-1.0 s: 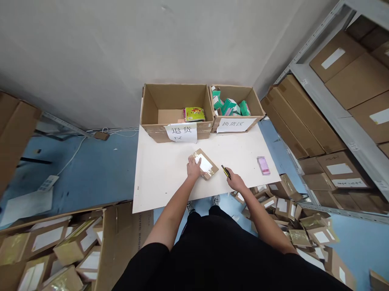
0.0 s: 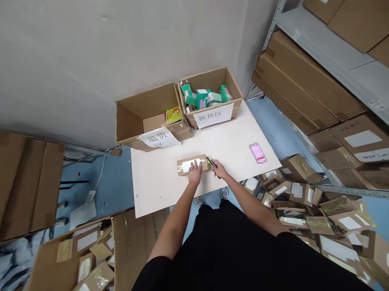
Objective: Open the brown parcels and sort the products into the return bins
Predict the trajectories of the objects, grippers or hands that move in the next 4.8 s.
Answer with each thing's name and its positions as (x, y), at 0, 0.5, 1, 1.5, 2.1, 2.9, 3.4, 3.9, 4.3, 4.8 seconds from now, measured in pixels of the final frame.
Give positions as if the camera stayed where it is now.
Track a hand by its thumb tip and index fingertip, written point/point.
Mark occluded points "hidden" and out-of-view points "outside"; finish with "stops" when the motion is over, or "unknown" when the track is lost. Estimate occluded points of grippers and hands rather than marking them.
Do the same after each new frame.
small brown taped parcel with white label: (193, 165) (192, 164) (194, 166) (198, 166) (193, 164) (193, 165) (195, 166) (196, 168) (182, 171) (163, 176)
yellow and black utility knife: (213, 164) (215, 174) (211, 162) (212, 164) (216, 164) (216, 173) (210, 161) (207, 165) (196, 172) (171, 177)
left hand: (202, 171)/(201, 161) (203, 171)/(201, 160) (192, 170)/(187, 163) (193, 176)/(203, 165) (201, 171)/(193, 162) (203, 170)/(192, 161) (192, 170)/(184, 164) (195, 178)/(193, 169) (180, 183)/(181, 172) (162, 185)/(159, 173)
right hand: (212, 166)/(211, 160) (215, 175)/(213, 169) (202, 163)/(213, 157) (205, 169)/(215, 158) (213, 162)/(213, 159) (210, 171)/(214, 174) (203, 164)/(209, 163) (203, 159)/(202, 163) (195, 163)/(194, 169) (166, 170)/(168, 174)

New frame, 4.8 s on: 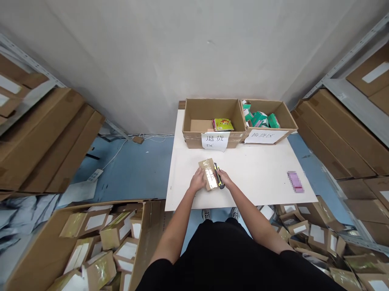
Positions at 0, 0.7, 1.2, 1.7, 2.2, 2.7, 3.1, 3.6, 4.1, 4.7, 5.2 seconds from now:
small brown taped parcel with white label: (208, 174) (211, 174) (210, 174) (216, 171) (231, 172) (233, 171) (233, 170) (234, 171) (237, 172) (235, 169) (235, 169)
yellow and black utility knife: (219, 176) (210, 165) (216, 181) (235, 184) (257, 180) (257, 180) (260, 186) (251, 163) (251, 171) (261, 179) (260, 187)
left hand: (204, 182)/(203, 170) (210, 185)/(209, 168) (209, 185)/(209, 168) (220, 180)/(213, 169) (238, 180)/(228, 171) (240, 178)/(229, 170) (240, 177)/(230, 170) (234, 178)/(227, 170) (233, 181)/(240, 172) (243, 177)/(235, 167) (245, 177)/(235, 168)
right hand: (216, 169)/(215, 173) (206, 167)/(208, 163) (215, 187)/(215, 181) (233, 186)/(233, 180) (253, 174)/(253, 176) (249, 174)/(252, 178) (252, 180)/(254, 184) (242, 165)/(248, 165) (242, 176)/(248, 173) (254, 171)/(256, 178) (253, 179)/(253, 185)

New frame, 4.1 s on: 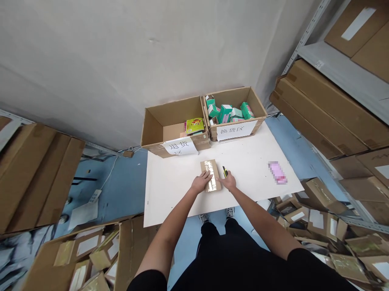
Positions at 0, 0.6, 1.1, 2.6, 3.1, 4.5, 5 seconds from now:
small brown taped parcel with white label: (211, 175) (209, 173) (209, 172) (194, 180) (198, 183) (185, 185) (187, 185)
yellow and black utility knife: (225, 172) (233, 180) (234, 188) (244, 183) stops
green and white product box: hidden hidden hidden hidden (199, 182) (185, 181) (190, 182)
left hand: (206, 187)/(214, 175) (218, 179)/(210, 170) (219, 179)/(209, 170) (185, 183)/(180, 175) (199, 198)/(200, 198) (188, 202)/(188, 203) (187, 202)/(187, 203)
right hand: (216, 178)/(224, 174) (227, 172)/(230, 179) (227, 181)/(229, 186) (199, 181)/(204, 170) (206, 182)/(204, 181) (185, 180)/(185, 177) (190, 193)/(187, 186)

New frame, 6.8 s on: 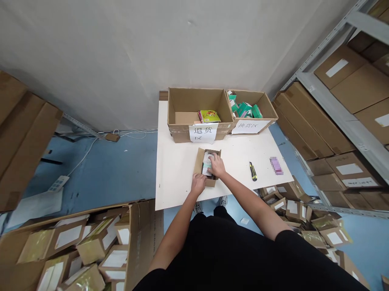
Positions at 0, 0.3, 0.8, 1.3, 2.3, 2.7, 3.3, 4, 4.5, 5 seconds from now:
small brown taped parcel with white label: (207, 167) (206, 167) (205, 166) (197, 164) (192, 164) stops
green and white product box: (207, 164) (208, 160) (205, 159) (217, 157) (228, 164) (224, 162) (222, 163) (225, 164) stops
white bottle with silver cap: hidden hidden hidden hidden hidden hidden (219, 162) (235, 148) (243, 144) (247, 139)
left hand: (205, 180)/(208, 180) (204, 181)/(210, 174) (204, 180)/(208, 179) (196, 178)/(200, 178) (229, 165)/(227, 159) (219, 154)/(215, 148) (217, 165)/(217, 156) (220, 168)/(216, 154) (252, 141)/(238, 125) (259, 136)/(237, 114)
right hand: (209, 168)/(208, 157) (212, 161)/(209, 155) (214, 167)/(207, 157) (224, 164)/(221, 150) (226, 173)/(229, 163) (224, 164)/(225, 161) (226, 161)/(222, 158) (236, 147)/(239, 141) (250, 150)/(244, 132) (247, 154)/(250, 132)

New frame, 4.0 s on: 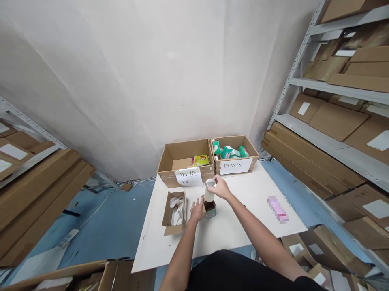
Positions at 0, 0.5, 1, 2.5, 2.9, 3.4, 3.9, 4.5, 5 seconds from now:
white bottle with silver cap: (210, 190) (209, 186) (214, 180) (215, 184) (209, 192) (208, 200) (208, 206) hidden hidden
left hand: (205, 214)/(203, 198) (214, 182)/(204, 169) (218, 178)/(202, 160) (211, 173)/(211, 168) (206, 185)/(203, 177) (210, 204)/(208, 194) unknown
right hand: (208, 189)/(212, 183) (210, 192)/(211, 175) (211, 196)/(220, 174) (212, 200)/(220, 178) (216, 203)/(216, 196) (213, 205)/(215, 210) (213, 208)/(214, 206) (212, 212)/(213, 206) (212, 204)/(215, 199)

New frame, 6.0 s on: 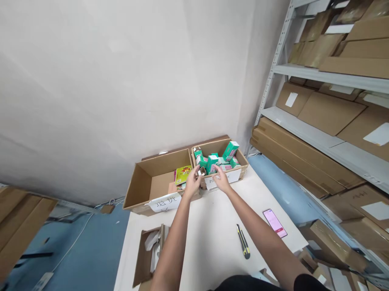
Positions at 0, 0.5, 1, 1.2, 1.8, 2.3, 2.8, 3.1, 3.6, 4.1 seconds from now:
small brown taped parcel with white label: (151, 253) (152, 262) (168, 252) (208, 253) hidden hidden hidden hidden hidden hidden
left hand: (201, 176)/(200, 166) (151, 281)/(152, 263) (162, 285)/(167, 281) (197, 288)/(200, 283) outside outside outside outside outside outside
right hand: (212, 177)/(212, 165) (158, 261)/(154, 248) (182, 275)/(180, 275) (217, 287)/(215, 285) unknown

